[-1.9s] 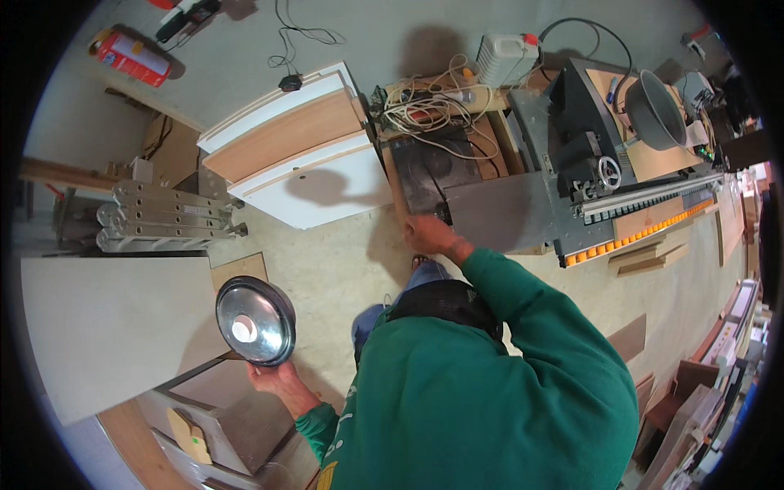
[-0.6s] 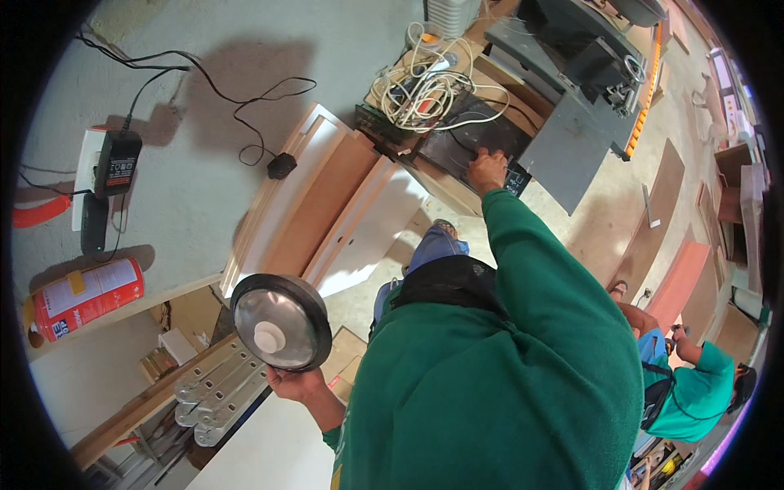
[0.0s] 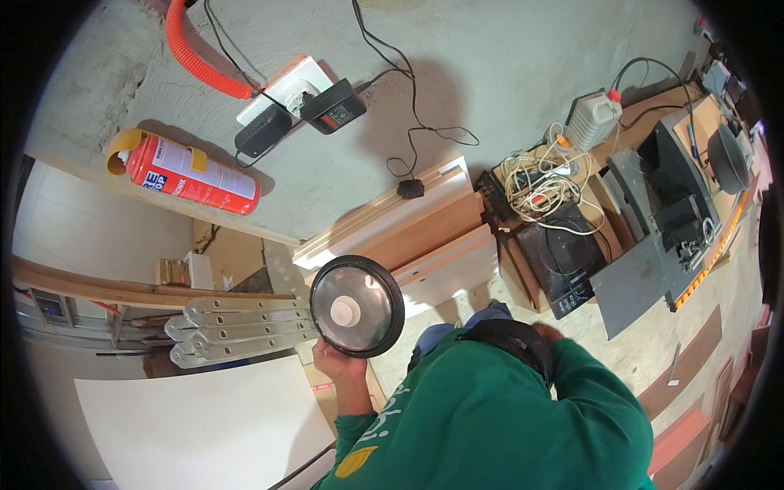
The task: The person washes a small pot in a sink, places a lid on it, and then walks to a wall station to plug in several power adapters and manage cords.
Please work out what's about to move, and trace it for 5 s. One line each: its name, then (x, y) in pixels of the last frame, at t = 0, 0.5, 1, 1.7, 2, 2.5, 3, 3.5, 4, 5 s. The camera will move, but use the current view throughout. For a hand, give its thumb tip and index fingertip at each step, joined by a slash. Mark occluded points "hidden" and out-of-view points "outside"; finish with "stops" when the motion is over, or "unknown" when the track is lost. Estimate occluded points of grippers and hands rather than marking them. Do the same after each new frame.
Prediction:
small pot with shiny lid: (356, 306) (329, 324) (304, 336) (304, 337) (309, 338) (311, 340) (304, 344) (294, 339) (299, 348) (299, 344)
slim black power adapter: (263, 131) (263, 131) (263, 131) (263, 131) (263, 131) (263, 131) (263, 131) (263, 131) (261, 132) (242, 146)
left hand: (320, 339)/(332, 319) (294, 349)/(304, 331) (274, 361)/(282, 343) (280, 365)/(285, 349) (284, 366)/(288, 350) (285, 367)/(289, 351) (279, 368)/(284, 351) (267, 364)/(273, 347) (274, 372)/(278, 356) (271, 366)/(277, 352)
right hand: (523, 335)/(525, 333) (492, 342)/(499, 345) (453, 268)/(456, 265) (364, 127)/(324, 97) (365, 116)/(329, 95) (307, 196)/(298, 188) (473, 332)/(489, 337) (439, 320)/(446, 312) (294, 135)/(261, 121) (275, 145)/(242, 128)

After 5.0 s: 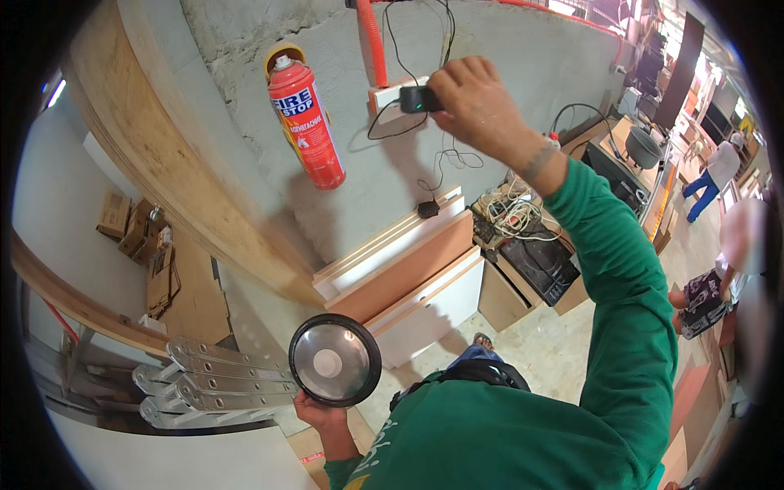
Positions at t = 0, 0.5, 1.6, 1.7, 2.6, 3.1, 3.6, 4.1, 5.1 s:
small pot with shiny lid: (334, 360) (346, 345) (391, 313) (390, 314) (369, 329) (349, 321) (353, 333) (353, 347) (355, 326)
slim black power adapter: (423, 98) hidden outside hidden hidden hidden hidden hidden hidden
black cooktop power cord with plug: hidden hidden hidden hidden hidden (536, 253) (490, 238) (512, 239) (508, 248)
left hand: (301, 390)/(307, 372) (311, 376)/(317, 358) (374, 352)/(371, 334) (373, 352)/(370, 336) (352, 363)/(352, 351) (325, 347)/(328, 337) (341, 362)/(339, 355) (347, 376)/(344, 369) (344, 352)/(340, 346)
right hand: (444, 105)/(439, 85) outside outside outside unknown

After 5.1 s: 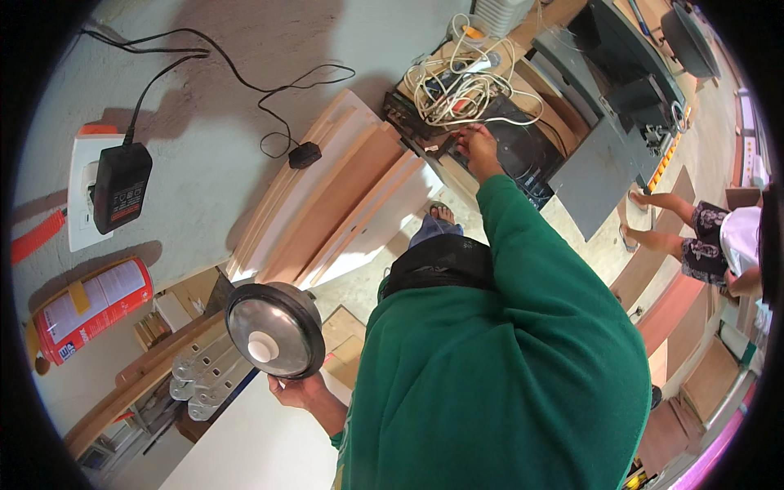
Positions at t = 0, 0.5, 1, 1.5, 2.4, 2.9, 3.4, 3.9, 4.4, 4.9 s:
small pot with shiny lid: (274, 331) (281, 324) (282, 316) (281, 311) (284, 310) (277, 298) (258, 303) (260, 309) (280, 314) (268, 324)
black cooktop power cord with plug: (458, 140) (441, 131) (438, 116) (445, 104) (453, 115) (506, 93) (523, 215) (476, 254) (540, 268) (418, 367)
left hand: (271, 373)/(270, 357) (273, 368)/(272, 350) (274, 360)/(274, 342) (268, 353)/(269, 336) (270, 352)/(271, 338) (259, 336)/(262, 320) (235, 335)/(240, 318) (239, 343)/(244, 323) (253, 344)/(259, 327) (247, 356)/(250, 340)
right hand: (463, 133)/(463, 126) (445, 134)/(447, 124) (448, 124)/(438, 117) (456, 112)/(456, 110) (461, 123)/(459, 124) (503, 92)/(509, 101) (528, 216)/(530, 203) (483, 250)/(482, 253) (554, 249)/(558, 250) (453, 351)/(459, 343)

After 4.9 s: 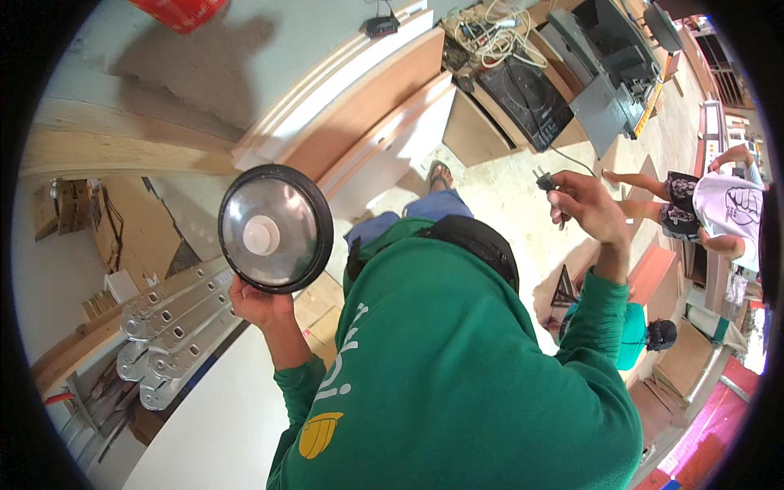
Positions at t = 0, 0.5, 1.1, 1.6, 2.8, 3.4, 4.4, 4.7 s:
small pot with shiny lid: (274, 228) (265, 241) (254, 250) (256, 242) (314, 229) (340, 246) (404, 222) (429, 220)
black cooktop power cord with plug: (548, 181) hidden outside outside (405, 33) (324, 123) (315, 121) (313, 124)
left hand: (236, 276)/(242, 253) (234, 284)/(239, 255) (234, 293)/(236, 270) (233, 286)/(236, 259) (258, 267)/(270, 242) (285, 299)/(293, 271) (338, 270)/(346, 246) (366, 270)/(369, 247)

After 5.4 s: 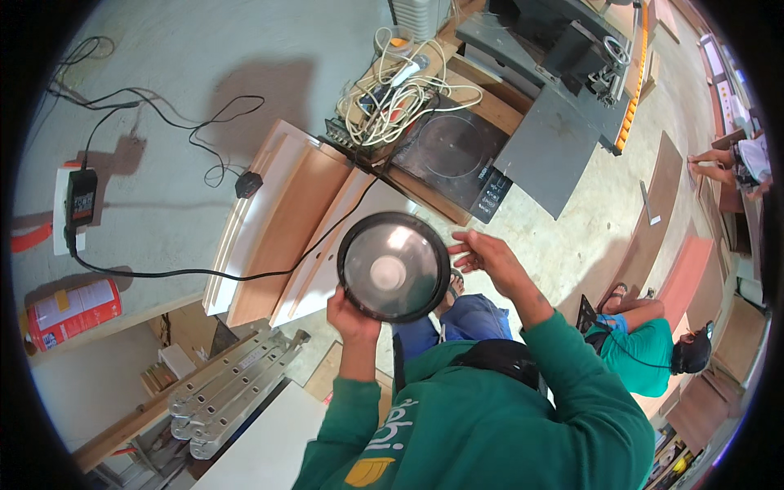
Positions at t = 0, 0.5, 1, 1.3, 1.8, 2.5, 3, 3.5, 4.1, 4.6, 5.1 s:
small pot with shiny lid: (393, 267) (436, 176) (452, 143) stops
tangled white cable bundle: (392, 102) (392, 102) (392, 102) (392, 102) (392, 102) (389, 94) (396, 83) (403, 68) (396, 69) (391, 62) (390, 72)
left hand: (341, 290)/(353, 269) (386, 190)/(395, 184) (414, 159)/(418, 147) (422, 158)/(422, 157) (391, 169)/(393, 170) (353, 121)/(360, 114) (323, 99)/(337, 96) (325, 87)/(332, 86) (335, 94)/(338, 106) (382, 93)/(360, 57) (380, 102)/(366, 70)
right hand: (473, 233)/(455, 240) (487, 262)/(493, 251) (513, 284)/(518, 281) (528, 289)/(530, 286) (530, 299)/(535, 294) (461, 214)/(466, 207) (379, 113)/(384, 131) (367, 97)/(373, 102) (366, 81)/(381, 89) (365, 65)/(370, 68) (438, 97)/(452, 86)

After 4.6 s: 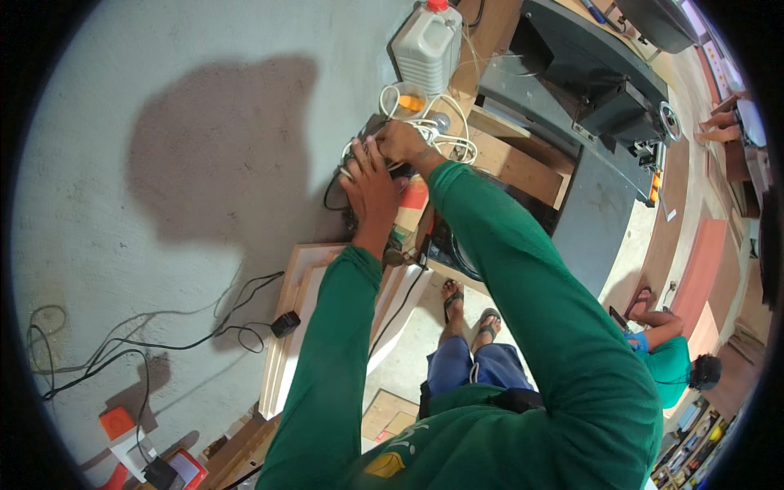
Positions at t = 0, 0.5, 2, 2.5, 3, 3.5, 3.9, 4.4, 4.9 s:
tangled white cable bundle: (404, 140) (401, 143) (400, 137) (419, 136) (430, 138) (416, 138) (406, 133) (409, 136) (421, 142)
left hand: (399, 178)/(367, 140) (397, 182)/(374, 147) (385, 172)/(370, 146) (392, 165)/(386, 156) (392, 161)/(389, 147) (383, 172)/(392, 147) (379, 157)/(383, 139) (400, 179)/(393, 137) (396, 189)/(395, 173)
right hand: (372, 144)/(377, 142) (460, 164)/(470, 145) (451, 118)/(443, 97) (514, 185)/(514, 170) (540, 231)/(538, 219) (471, 163)/(469, 156) (452, 154)/(453, 154) (462, 147)/(464, 145) (545, 235)/(554, 244)

